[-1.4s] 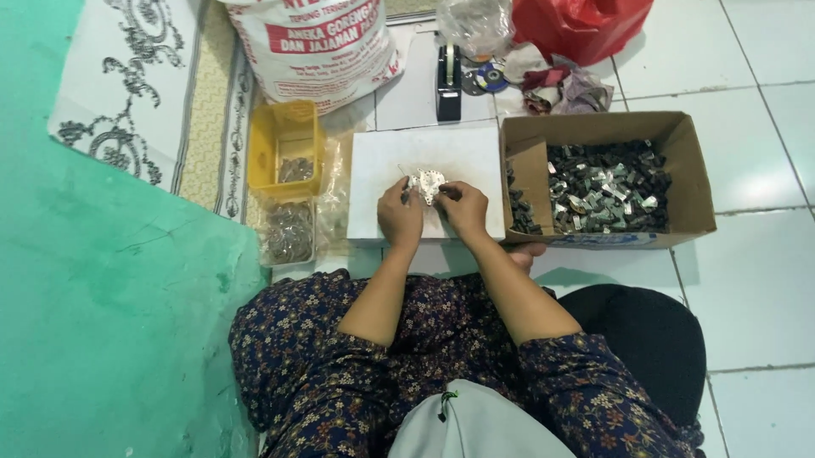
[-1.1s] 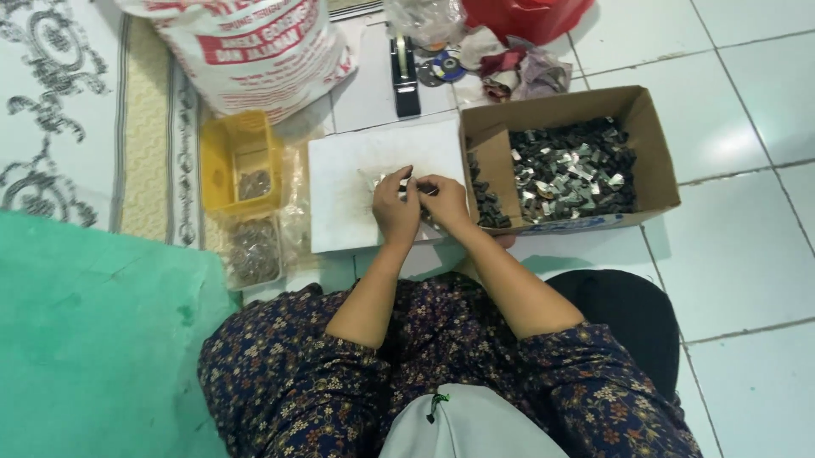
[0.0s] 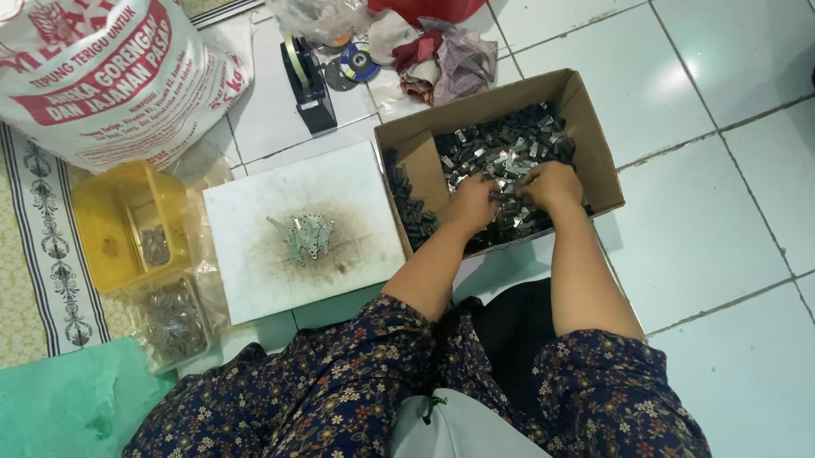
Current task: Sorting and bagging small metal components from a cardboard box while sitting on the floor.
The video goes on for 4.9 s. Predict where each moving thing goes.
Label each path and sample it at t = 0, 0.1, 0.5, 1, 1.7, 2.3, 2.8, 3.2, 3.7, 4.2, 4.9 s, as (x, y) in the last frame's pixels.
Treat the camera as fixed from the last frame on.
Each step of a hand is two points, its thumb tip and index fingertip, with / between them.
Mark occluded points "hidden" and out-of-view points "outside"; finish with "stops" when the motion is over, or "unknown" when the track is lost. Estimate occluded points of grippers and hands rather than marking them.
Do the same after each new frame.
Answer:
small flat silver metal plates: hidden hidden (486, 172) (456, 153) (454, 154) (483, 170) (479, 167) (475, 167) (465, 163) (463, 165) (491, 182)
left hand: (491, 204)/(496, 193) (495, 199)/(498, 182) (485, 179)/(482, 170) (459, 161)/(451, 156) (458, 162)/(451, 157) (487, 182)/(479, 168) (485, 174)/(477, 162) (483, 174)/(471, 161) (475, 169)/(466, 161) (479, 171)/(468, 161) (503, 192)/(489, 180)
right hand: (526, 194)/(524, 189) (519, 183)/(522, 176) (506, 199)/(516, 199) (511, 189)/(506, 172) (549, 168)/(549, 154) (533, 183)/(547, 163) (527, 150)/(532, 144) (492, 173)/(501, 165) (504, 194)/(527, 154) (519, 186)/(515, 175) (541, 208)/(552, 198)

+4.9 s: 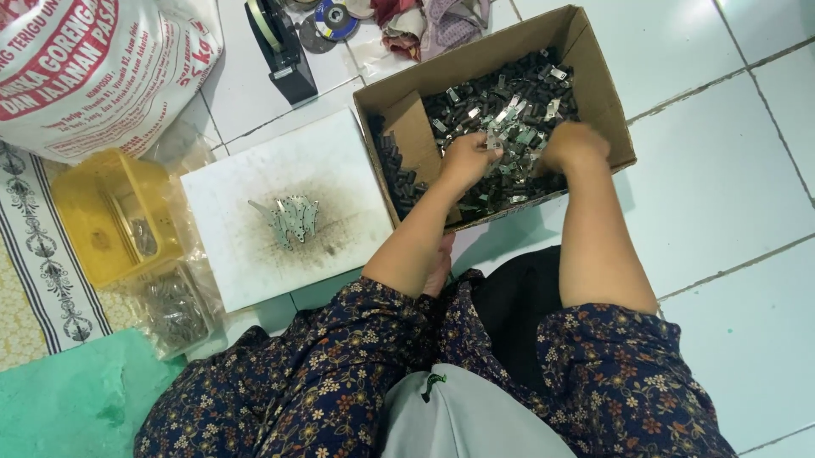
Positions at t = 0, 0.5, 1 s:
small flat silver metal plates: (492, 141) (457, 130) (468, 138)
left hand: (504, 151)/(490, 140) (466, 134)/(452, 127) (476, 144)/(467, 132)
right hand: (547, 165)/(559, 154) (537, 114)/(539, 98) (509, 165)/(507, 144)

